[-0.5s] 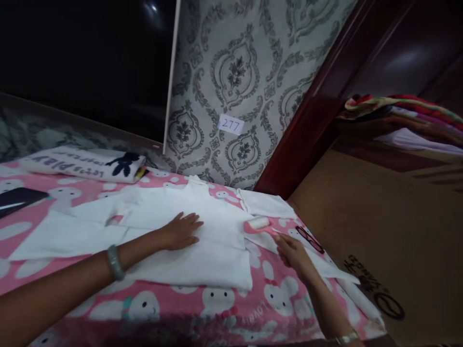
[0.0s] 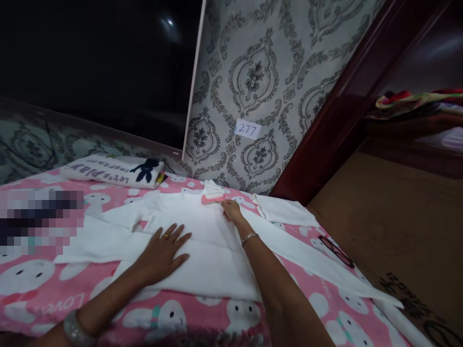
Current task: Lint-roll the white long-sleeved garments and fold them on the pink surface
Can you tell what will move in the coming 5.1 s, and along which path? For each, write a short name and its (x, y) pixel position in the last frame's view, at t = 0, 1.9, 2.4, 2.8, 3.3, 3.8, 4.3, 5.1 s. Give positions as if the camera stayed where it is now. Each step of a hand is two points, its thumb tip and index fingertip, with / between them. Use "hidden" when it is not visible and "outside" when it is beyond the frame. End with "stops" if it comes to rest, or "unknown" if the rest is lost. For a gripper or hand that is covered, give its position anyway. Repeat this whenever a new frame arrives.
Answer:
pink lint roller: (215, 198) (163, 205) (178, 210) (149, 214) (181, 206) (268, 217) (212, 224) (176, 221)
white long-sleeved top: (199, 241) hidden hidden hidden (173, 243) (208, 246) (203, 253) (198, 255)
right hand: (220, 201)/(220, 206) (170, 199)/(178, 203) (187, 204)/(190, 211) (159, 209)/(161, 214) (192, 205)/(199, 214) (277, 227)/(280, 238) (226, 227)/(228, 238) (184, 220)/(192, 230)

